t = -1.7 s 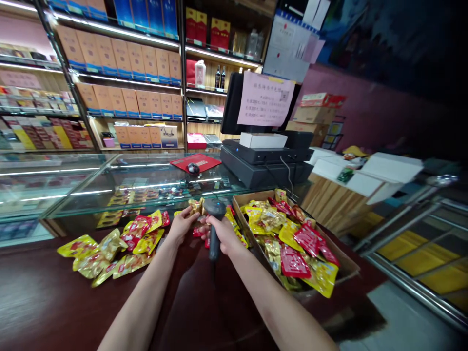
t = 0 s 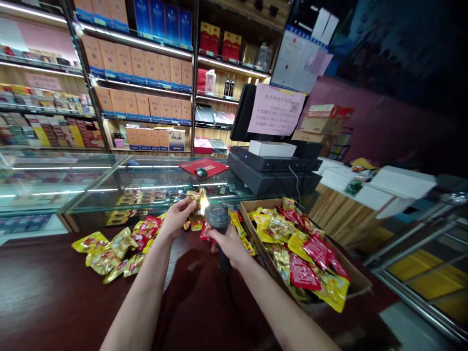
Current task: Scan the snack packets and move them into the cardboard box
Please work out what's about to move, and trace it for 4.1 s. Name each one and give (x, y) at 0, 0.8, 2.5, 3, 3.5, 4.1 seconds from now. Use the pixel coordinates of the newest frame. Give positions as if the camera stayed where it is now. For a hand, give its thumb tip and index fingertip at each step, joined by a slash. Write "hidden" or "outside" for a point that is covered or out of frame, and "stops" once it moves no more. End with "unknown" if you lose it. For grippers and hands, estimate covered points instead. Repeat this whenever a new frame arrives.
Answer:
gray handheld barcode scanner: (219, 229) (335, 219) (240, 242) (234, 235) (229, 240) (230, 266)
bunch of yellow, gold and red snack packets: (119, 248) (119, 248) (190, 247) (192, 251) (196, 259) (196, 259)
red snack packet: hidden hidden (213, 237) (209, 229) (209, 237) (215, 220)
left hand: (198, 203)/(198, 198) (287, 192)/(291, 205) (211, 244)/(202, 233) (207, 233)/(208, 241) (213, 234)/(208, 233) (218, 223)/(211, 222)
right hand: (208, 231)/(208, 233) (324, 210)/(319, 208) (230, 239)/(227, 235) (226, 236)/(223, 231) (221, 239)/(216, 231) (218, 267)/(220, 274)

